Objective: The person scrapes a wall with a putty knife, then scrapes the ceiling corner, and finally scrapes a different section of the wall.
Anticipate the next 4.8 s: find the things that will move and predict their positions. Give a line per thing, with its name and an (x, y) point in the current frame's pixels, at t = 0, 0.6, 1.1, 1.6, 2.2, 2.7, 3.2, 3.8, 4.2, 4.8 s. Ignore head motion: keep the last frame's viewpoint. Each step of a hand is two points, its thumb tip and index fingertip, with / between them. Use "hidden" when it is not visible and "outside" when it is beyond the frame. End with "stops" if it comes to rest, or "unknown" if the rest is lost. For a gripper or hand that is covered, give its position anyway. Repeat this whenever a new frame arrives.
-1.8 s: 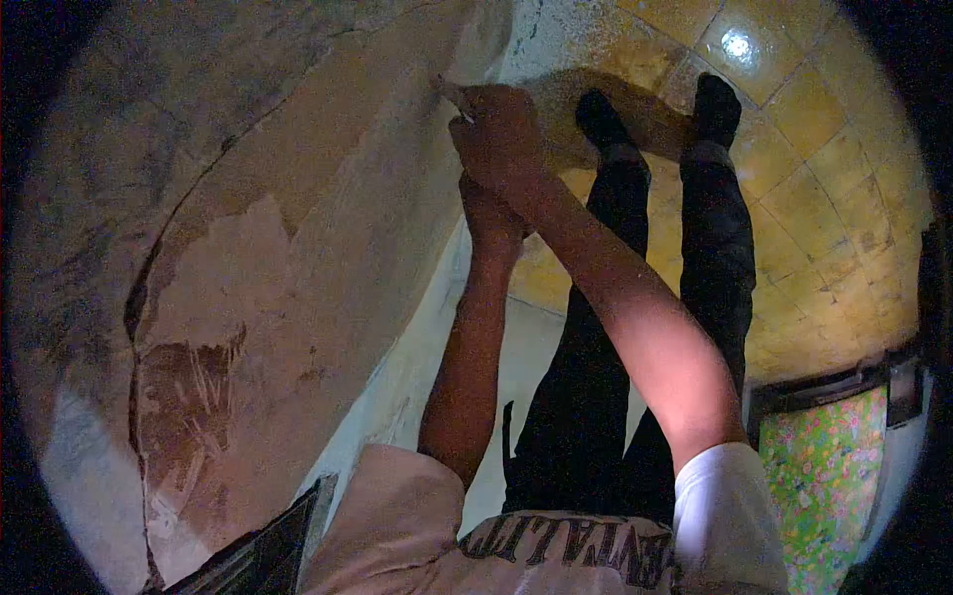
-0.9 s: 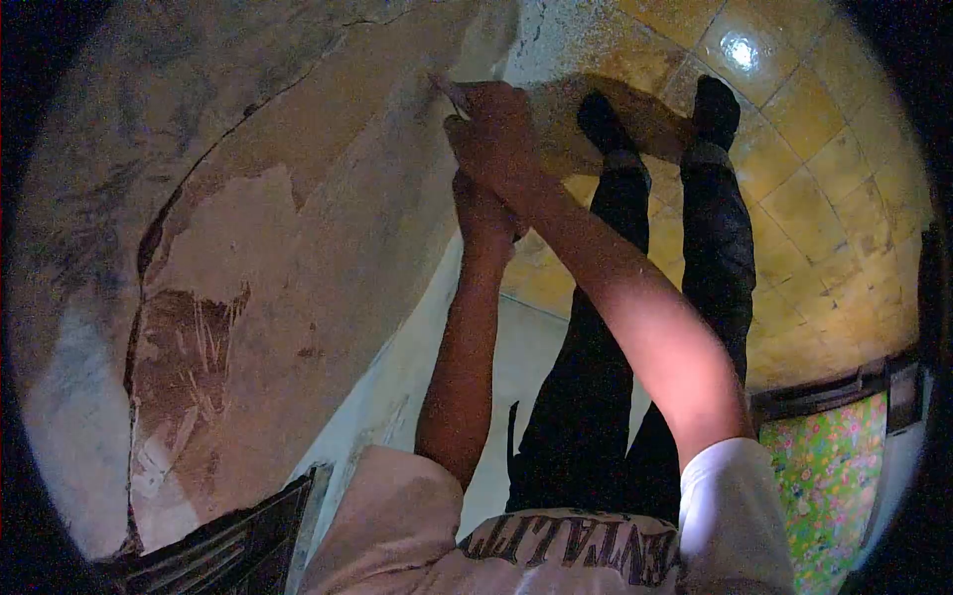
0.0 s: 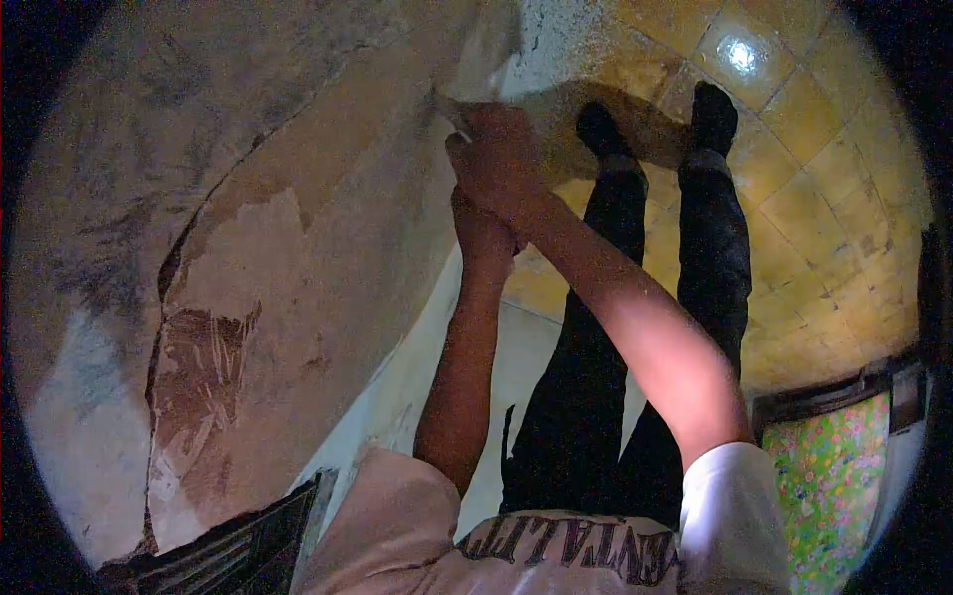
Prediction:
metal putty knife: (459, 122) (450, 118) (432, 121) (445, 112) (445, 71) (431, 124) (438, 102) (444, 112) stops
left hand: (488, 164)/(499, 165) (491, 170)/(495, 177) (495, 176)/(493, 174) (479, 166)/(491, 167) (493, 152)/(492, 155) (477, 176)/(489, 182) (484, 171)/(489, 175) (474, 172)/(489, 180) (476, 167)/(492, 177) (489, 167)/(505, 180)
right hand: (454, 143)/(447, 107) (441, 144)/(437, 114) (436, 142)/(425, 107) (439, 133)/(427, 94) (439, 110)/(437, 76) (425, 144)/(427, 111) (435, 129)/(440, 106) (434, 139)/(439, 116) (431, 139)/(436, 114) (438, 136)/(434, 103)

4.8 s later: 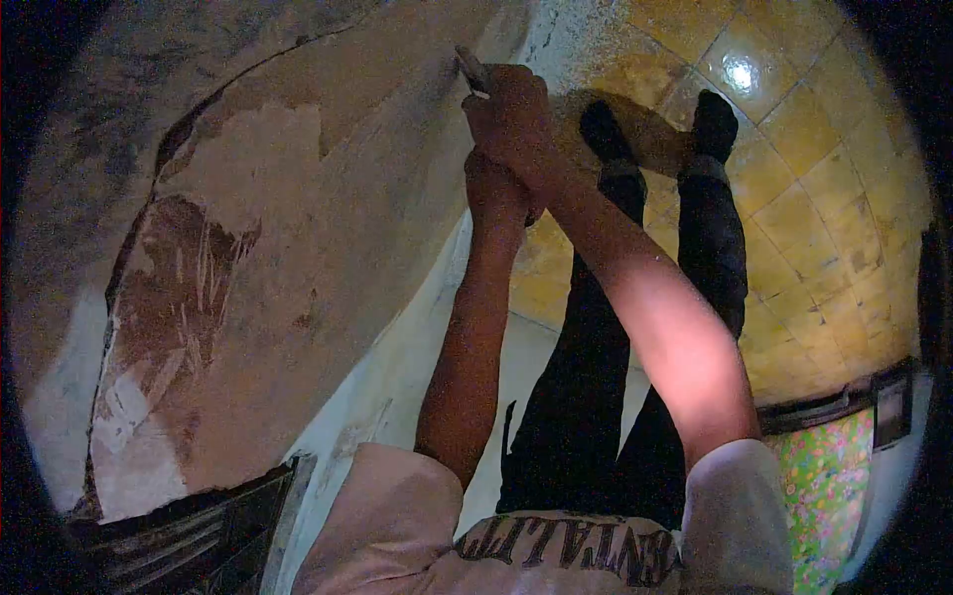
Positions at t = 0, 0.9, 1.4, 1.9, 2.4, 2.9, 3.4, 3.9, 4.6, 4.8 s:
metal putty knife: (476, 77) (478, 74) (485, 65) (476, 80) (476, 77) (476, 82) (477, 80) (478, 69) (493, 81) (489, 98)
left hand: (516, 133)/(528, 149) (513, 133)/(523, 146) (508, 116)/(523, 132) (516, 138)/(524, 147) (513, 138)/(516, 148) (524, 140)/(523, 148) (544, 139)/(520, 118) (508, 138)/(514, 129) (509, 123)/(524, 138) (509, 132)/(516, 144)
right hand: (466, 99)/(466, 67) (470, 97)/(475, 71) (472, 86)/(484, 72) (471, 103)/(477, 89) (471, 102)/(474, 85) (474, 101)/(473, 83) (484, 100)/(473, 71) (480, 92)/(470, 55) (477, 110)/(485, 88) (473, 127)/(480, 81)

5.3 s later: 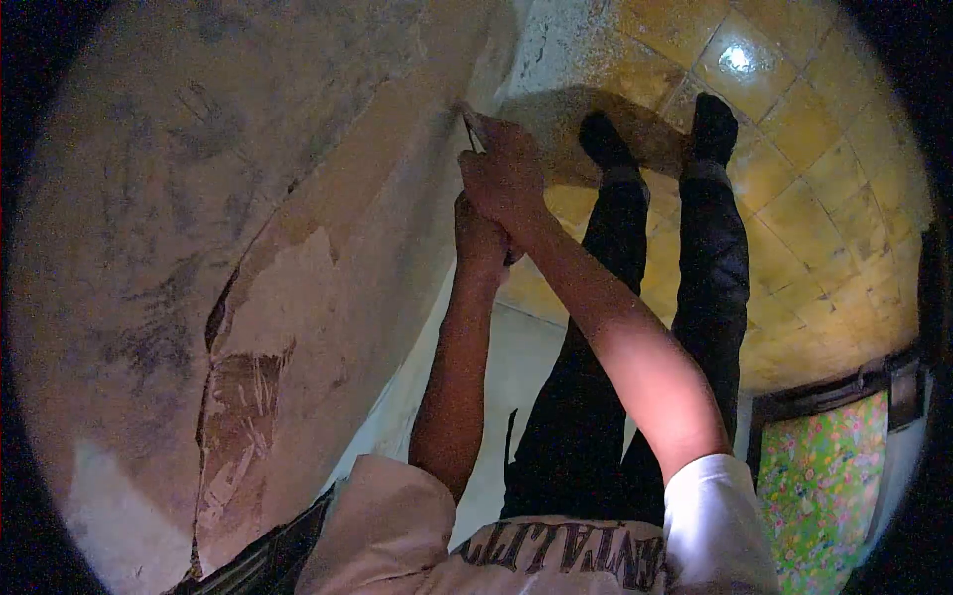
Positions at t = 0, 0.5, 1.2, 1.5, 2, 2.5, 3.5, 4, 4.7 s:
metal putty knife: (475, 134) (476, 141) (473, 151) (478, 144) (487, 127) (486, 129) (483, 130) (491, 109) (487, 137)
left hand: (497, 183)/(507, 187) (508, 179)/(516, 189) (515, 183)/(519, 194) (513, 186)/(519, 188) (518, 182)/(524, 187) (517, 173)/(528, 185) (517, 171)/(528, 187) (510, 154)/(529, 175) (510, 174)/(524, 189)
right hand: (467, 160)/(472, 124) (471, 164)/(474, 132) (473, 171)/(473, 131) (474, 168)/(472, 127) (482, 155)/(481, 115) (485, 151)/(488, 124) (477, 150)/(490, 133) (486, 133)/(499, 111) (474, 168)/(484, 141)

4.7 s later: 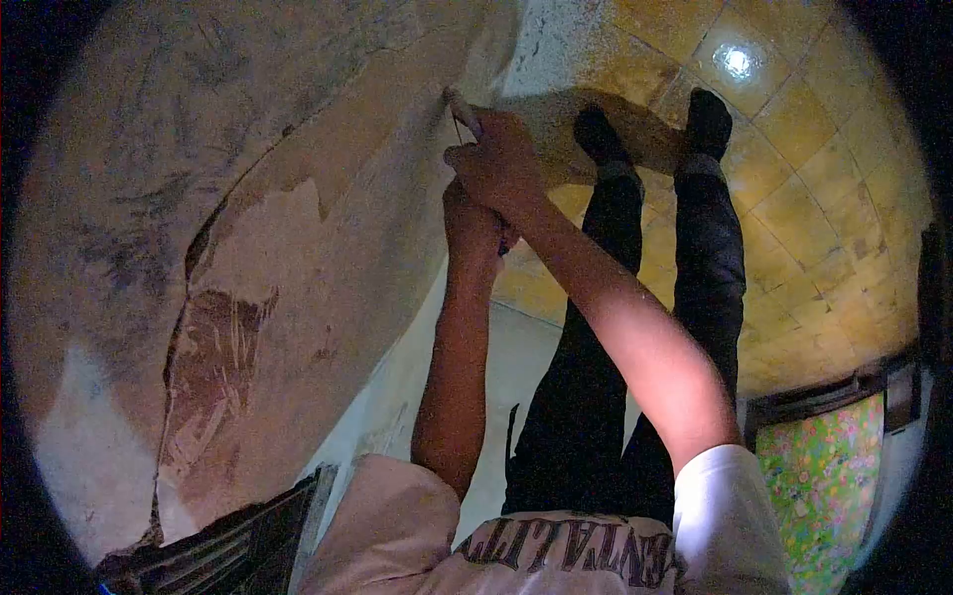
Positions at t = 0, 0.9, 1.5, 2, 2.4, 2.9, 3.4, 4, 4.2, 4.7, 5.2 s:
metal putty knife: (465, 123) (448, 114) (448, 104) (437, 121) (431, 123) (421, 127) (408, 131) (420, 117) (416, 111) (418, 98) (402, 116)
left hand: (488, 160)/(502, 176) (475, 166)/(493, 178) (469, 159)/(487, 176) (463, 167)/(480, 183) (469, 171)/(483, 184) (444, 171)/(463, 187) (436, 175)/(457, 193) (463, 164)/(479, 173) (448, 161)/(472, 170) (448, 159)/(471, 170) (451, 176)/(466, 182)
right hand: (452, 154)/(463, 128) (445, 142)/(446, 114) (435, 135)/(447, 110) (427, 149)/(438, 113) (429, 152)/(437, 128) (426, 149)/(430, 127) (404, 155)/(409, 123) (414, 148)/(423, 107) (415, 145)/(418, 104) (413, 132)/(418, 95) (402, 148)/(387, 93)

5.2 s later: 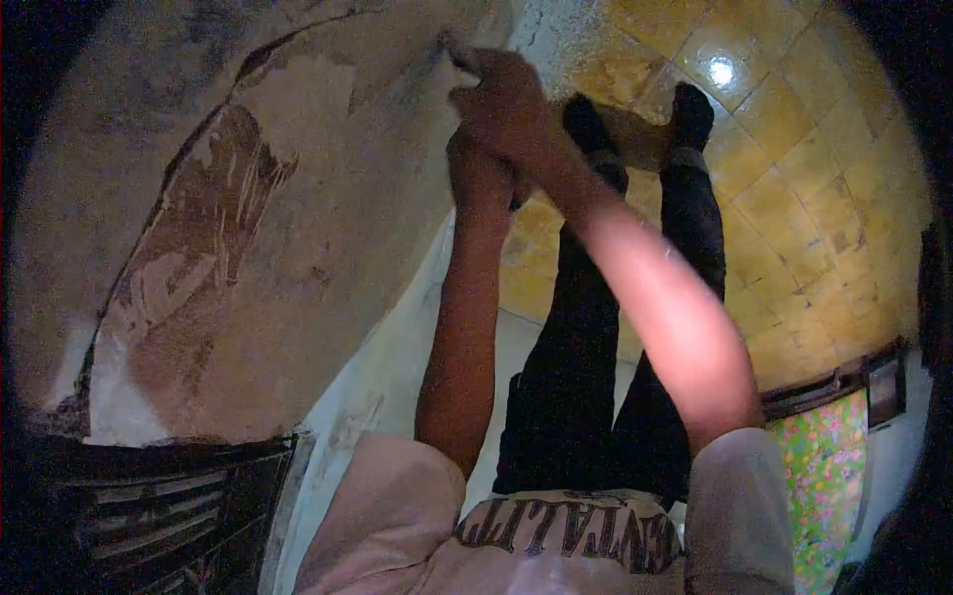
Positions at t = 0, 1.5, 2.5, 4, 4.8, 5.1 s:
metal putty knife: (463, 64) (473, 62) (477, 42) (459, 84) (466, 79) (481, 15)
left hand: (500, 116)/(509, 126) (485, 107)/(498, 124) (495, 92)/(508, 110) (478, 123)/(496, 137) (514, 130)/(501, 125) (502, 67)/(512, 84)
right hand: (460, 89)/(452, 44) (463, 92)/(473, 71) (457, 75)/(470, 47) (452, 103)/(451, 63) (468, 98)/(456, 58) (464, 36)/(472, 3)

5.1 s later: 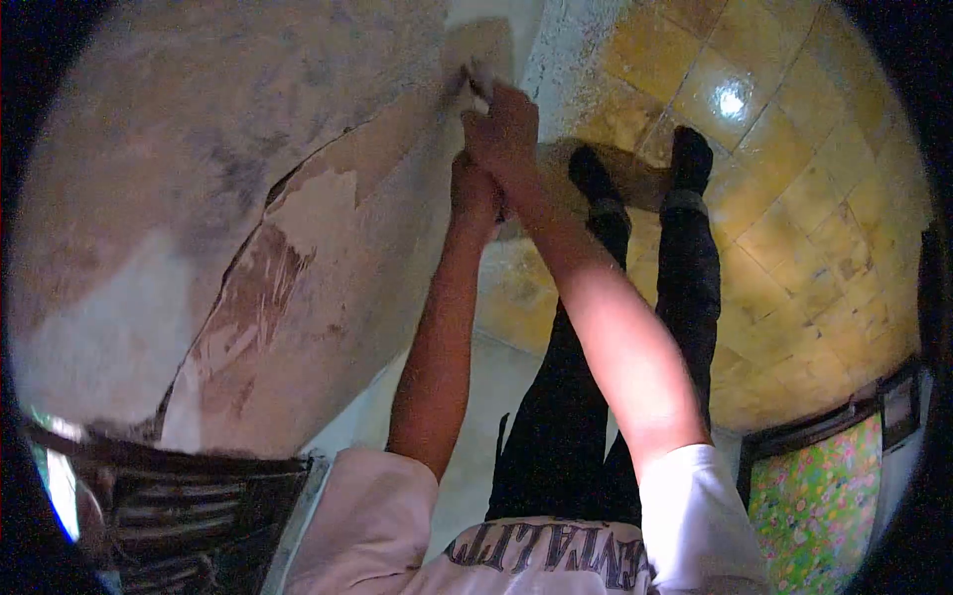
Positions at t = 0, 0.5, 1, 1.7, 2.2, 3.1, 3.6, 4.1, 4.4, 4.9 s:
metal putty knife: (479, 89) (549, 145) (575, 278) outside outside (419, 584) (455, 592) (467, 557) (443, 446) (426, 405)
left hand: (499, 138)/(509, 151) (569, 211)/(589, 238) (602, 330)/(628, 336) outside outside outside/(414, 591) (439, 583)/(438, 581) (482, 520)/(482, 514) (437, 451)/(444, 440) (416, 410)/(420, 401)
right hand: (465, 109)/(472, 77) (530, 170)/(540, 125) (579, 309)/(580, 253) outside outside outside outside (479, 568)/(483, 561) (453, 459)/(456, 446) (444, 420)/(434, 394)

